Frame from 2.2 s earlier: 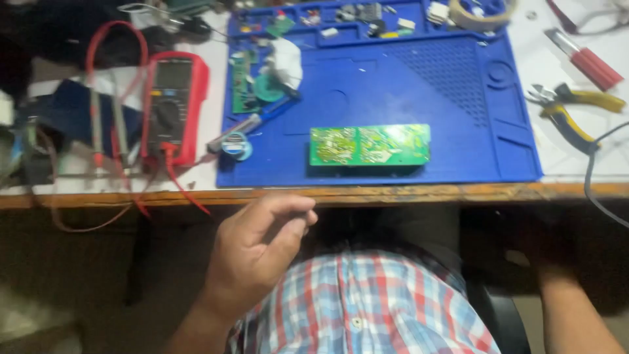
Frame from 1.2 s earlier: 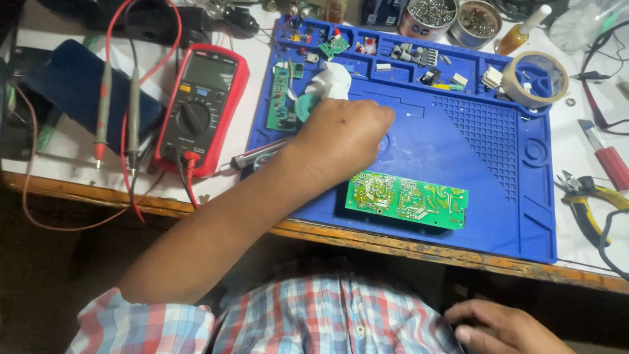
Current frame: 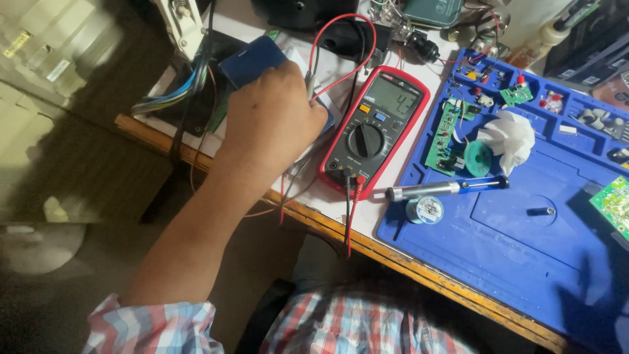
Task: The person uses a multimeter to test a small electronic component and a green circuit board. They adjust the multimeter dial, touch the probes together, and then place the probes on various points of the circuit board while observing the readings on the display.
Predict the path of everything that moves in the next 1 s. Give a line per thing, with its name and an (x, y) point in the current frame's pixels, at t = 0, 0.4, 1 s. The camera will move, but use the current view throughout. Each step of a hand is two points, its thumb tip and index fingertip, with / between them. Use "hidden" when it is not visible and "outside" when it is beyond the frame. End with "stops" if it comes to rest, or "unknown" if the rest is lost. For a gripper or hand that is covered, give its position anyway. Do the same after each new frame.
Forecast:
red-tipped multimeter probe: (312, 79) (370, 138) (473, 243)
left hand: (304, 104)/(289, 98) (344, 188)/(360, 158) outside
right hand: (554, 281)/(594, 258) (553, 314)/(548, 270) (559, 275)/(536, 253)

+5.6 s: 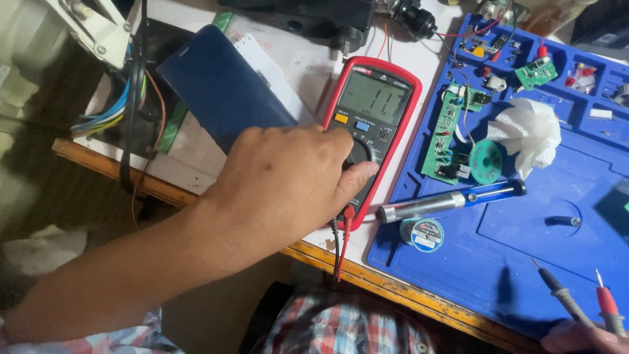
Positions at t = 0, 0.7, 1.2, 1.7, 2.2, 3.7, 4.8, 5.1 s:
red-tipped multimeter probe: hidden hidden (600, 305) (559, 280) (544, 270) (557, 261) (557, 277) (561, 278)
black-tipped multimeter probe: hidden hidden (564, 304) (548, 308) (547, 315) (521, 233) (549, 222) (551, 223)
black multimeter dial: (354, 157) (357, 158) (346, 150) (344, 120) (334, 121) stops
left hand: (371, 168)/(325, 165) (358, 169)/(334, 163) (412, 243)/(348, 248) (337, 114)/(316, 132) (501, 293)/(537, 293) (524, 252)/(546, 207) (528, 281)/(560, 227) (531, 276)/(564, 226)

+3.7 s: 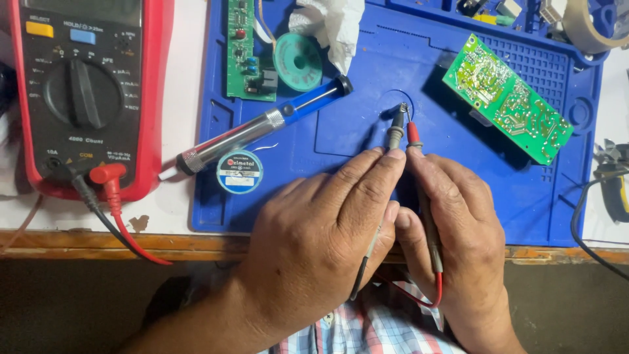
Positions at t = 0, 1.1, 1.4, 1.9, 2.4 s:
red-tipped multimeter probe: (425, 202) (433, 209) (438, 208) (443, 209) (444, 212)
black-tipped multimeter probe: (385, 187) (408, 167) (409, 168) (412, 168) (416, 170)
left hand: (393, 205)/(399, 154) (403, 232)/(417, 170) (403, 227)/(420, 168) (409, 227)/(425, 169) (411, 226)/(428, 169)
right hand: (403, 211)/(417, 155) (419, 204)/(424, 174) (422, 198)/(431, 171) (426, 199)/(436, 174) (431, 199)/(437, 176)

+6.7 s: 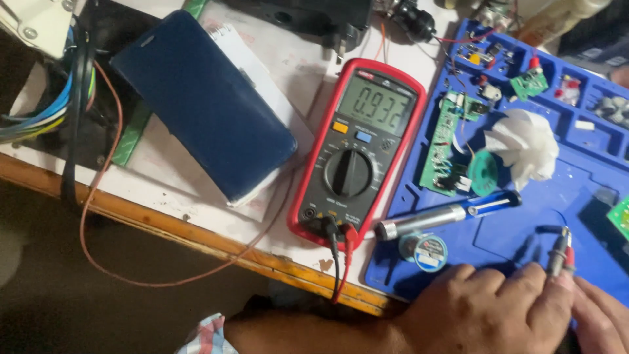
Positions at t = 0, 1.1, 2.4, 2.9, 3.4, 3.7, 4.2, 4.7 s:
small blue capacitor: (549, 229) (549, 229) outside outside outside outside outside outside
red-tipped multimeter probe: (569, 264) outside outside outside outside outside outside outside
black-tipped multimeter probe: (555, 264) outside outside outside outside outside outside outside
left hand: (555, 298)/(562, 270) outside outside outside outside outside outside outside
right hand: (545, 302)/(558, 275) (568, 285)/outside outside outside outside outside outside outside

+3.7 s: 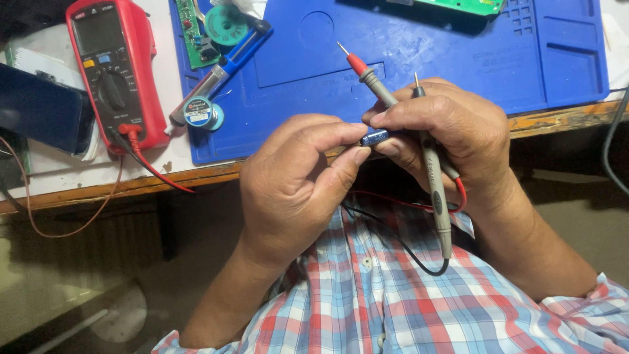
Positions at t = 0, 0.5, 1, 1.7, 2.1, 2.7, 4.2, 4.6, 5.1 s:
small blue capacitor: (374, 138) (375, 140) (373, 143) (372, 143) (368, 145) (363, 145) hidden (252, 60) (252, 60)
red-tipped multimeter probe: (390, 101) (390, 101) (387, 107) (389, 109) (383, 110) (388, 110) (405, 87) (347, 84) (307, 106)
black-tipped multimeter probe: (433, 177) (434, 177) (434, 181) (436, 183) (428, 184) (435, 184) (437, 179) (379, 186) (347, 174)
left hand: (365, 148)/(359, 130) (360, 149)/(361, 133) (353, 146)/(357, 133) (346, 149)/(346, 126) (362, 154)/(355, 137) (353, 156)/(353, 138) (325, 57)/(317, 32) (398, 187)/(356, 142) (365, 181)/(352, 159)
right hand: (376, 145)/(380, 123) (375, 143)/(382, 125) (375, 152)/(380, 130) (377, 151)/(386, 129) (368, 151)/(376, 132) (368, 149)/(386, 133) (393, 129)/(396, 108) (357, 134)/(344, 99) (339, 143)/(313, 104)

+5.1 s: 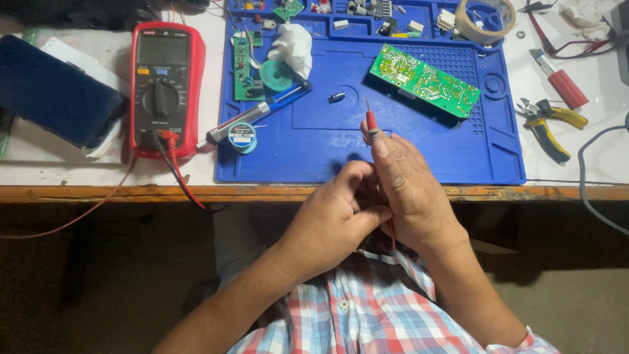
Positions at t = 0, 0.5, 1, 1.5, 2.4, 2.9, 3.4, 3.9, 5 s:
green and tan power supply circuit board: (425, 82) (425, 82) (415, 86) (405, 138) (402, 147) (402, 167) (405, 176) (420, 168) (419, 174)
red-tipped multimeter probe: (374, 138) (289, 135) (278, 121) (300, 109) (304, 123) stops
left hand: (390, 208)/(380, 189) (308, 183)/(307, 167) (269, 154)/(273, 130) (315, 145)/(314, 130) (351, 133)/(340, 157) (354, 144)/(341, 173) (367, 156)/(352, 184) (389, 174)/(371, 175) (355, 165)/(344, 161)
right hand: (367, 176)/(375, 138) (388, 150)/(432, 93) (420, 117)/(444, 61) (420, 164)/(436, 106) (476, 152)/(481, 121) (474, 158)/(480, 130) (470, 155)/(474, 129) (453, 151)/(471, 120) (471, 182)/(489, 148)

